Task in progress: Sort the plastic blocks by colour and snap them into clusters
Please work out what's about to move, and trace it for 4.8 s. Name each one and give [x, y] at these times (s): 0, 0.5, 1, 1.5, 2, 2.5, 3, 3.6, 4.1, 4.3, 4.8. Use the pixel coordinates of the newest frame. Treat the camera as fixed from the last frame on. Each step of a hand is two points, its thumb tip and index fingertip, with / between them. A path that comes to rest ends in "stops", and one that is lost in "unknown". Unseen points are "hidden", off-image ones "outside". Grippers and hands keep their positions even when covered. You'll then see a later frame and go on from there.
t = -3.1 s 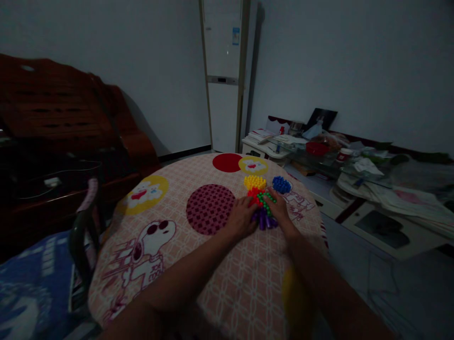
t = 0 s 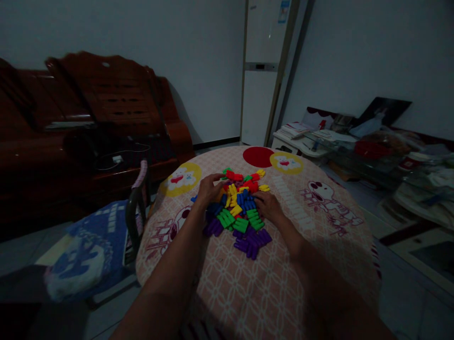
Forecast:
yellow plastic blocks: [233, 198] [217, 194] [214, 194] [214, 194] [214, 194] [214, 194] [235, 202] stops
yellow plastic block: [265, 188] [265, 188] [265, 188] [265, 188] [265, 188] [265, 190] [265, 189] [273, 187] [275, 191] stops
blue plastic block: hidden hidden [252, 204] [252, 204] [252, 204] [252, 204] [250, 204] [280, 183] [287, 183] stops
left hand: [223, 183]/[226, 177] [243, 198]/[244, 194] [243, 197]/[243, 194] [243, 198]/[244, 195] [242, 197]/[244, 194] [242, 197]/[244, 194] [231, 190]/[237, 190] [236, 191]/[238, 192] [236, 191]/[238, 192] [236, 191]/[238, 192] [233, 189]/[237, 189]
right hand: [254, 202]/[249, 198] [265, 193]/[261, 191] [293, 181]/[289, 180] [291, 182]/[286, 179] [268, 184]/[267, 181] [264, 194]/[262, 187] [248, 208]/[244, 201] [283, 184]/[279, 180] [292, 185]/[287, 182] [291, 185]/[287, 182] [257, 194]/[251, 193]

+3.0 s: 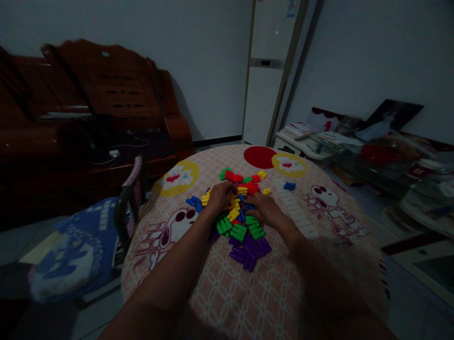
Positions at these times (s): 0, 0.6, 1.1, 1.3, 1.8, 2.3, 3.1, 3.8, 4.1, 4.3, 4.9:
yellow plastic block: [266, 192] [274, 191] [277, 195] stops
blue plastic block: [250, 208] [283, 187] [290, 186] stops
blue plastic block: hidden [243, 199] [243, 199] [243, 199] [243, 199] [278, 183] [297, 188] stops
blue plastic block: hidden hidden hidden hidden hidden hidden hidden hidden [246, 205] [279, 187] [289, 191]
left hand: [229, 192]/[237, 192] [235, 192]/[237, 194] [235, 193]/[237, 194] [235, 193]/[237, 194] [231, 191]/[236, 191] [232, 191]/[236, 191] [233, 191]/[237, 191] [224, 197]/[224, 194] [229, 200]/[228, 196] [230, 199]/[229, 196] [230, 197]/[231, 193]
right hand: [247, 211]/[244, 204] [285, 187]/[281, 183] [294, 189]/[290, 185] [294, 189]/[290, 185] [257, 197]/[251, 195] [276, 186]/[275, 183] [302, 192]/[298, 184] [243, 223]/[235, 215] [251, 207]/[246, 206] [281, 189]/[276, 189] [293, 191]/[291, 189]

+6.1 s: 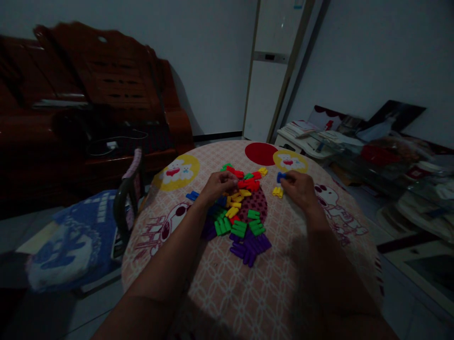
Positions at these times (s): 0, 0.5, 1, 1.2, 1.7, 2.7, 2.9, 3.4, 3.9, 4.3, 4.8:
blue plastic block: [282, 177] [300, 190] [294, 191] [294, 191] [294, 191] [294, 191] [294, 191] [294, 191] hidden hidden hidden
blue plastic block: hidden hidden hidden hidden [224, 202] [238, 204] [239, 205] [247, 198] [296, 187] [291, 191] hidden
left hand: [240, 183]/[236, 183] [222, 178]/[220, 179] [196, 180]/[193, 184] [202, 186]/[197, 191] [220, 199]/[226, 187] [235, 216]/[243, 208] [242, 203]/[243, 200] [247, 196]/[253, 190] [235, 190]/[238, 185] [234, 193]/[237, 190] [244, 206]/[243, 204]
right hand: [281, 181]/[280, 182] [304, 192]/[300, 188] [302, 186]/[301, 184] [280, 187]/[279, 187] [254, 204]/[254, 206] [252, 203]/[250, 205] [248, 204]/[245, 199] [249, 202]/[248, 199] [298, 190]/[299, 191] [292, 193]/[294, 193] [270, 190]/[271, 193]

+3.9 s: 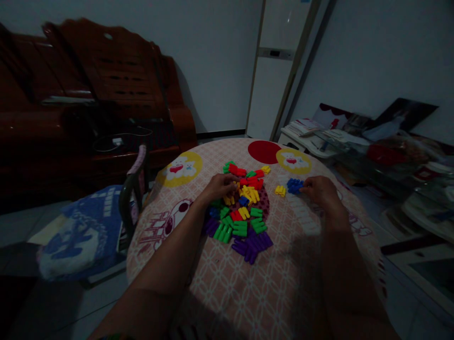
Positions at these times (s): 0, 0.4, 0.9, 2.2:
blue plastic block: [243, 201] [243, 201] [245, 201] [265, 180]
left hand: [237, 188]/[241, 183] [237, 190]/[240, 188] [246, 204]/[246, 201] [253, 186]/[248, 181]
right hand: [301, 189]/[302, 190] [295, 192]/[296, 192] [272, 188]/[273, 191] [272, 179]/[270, 179]

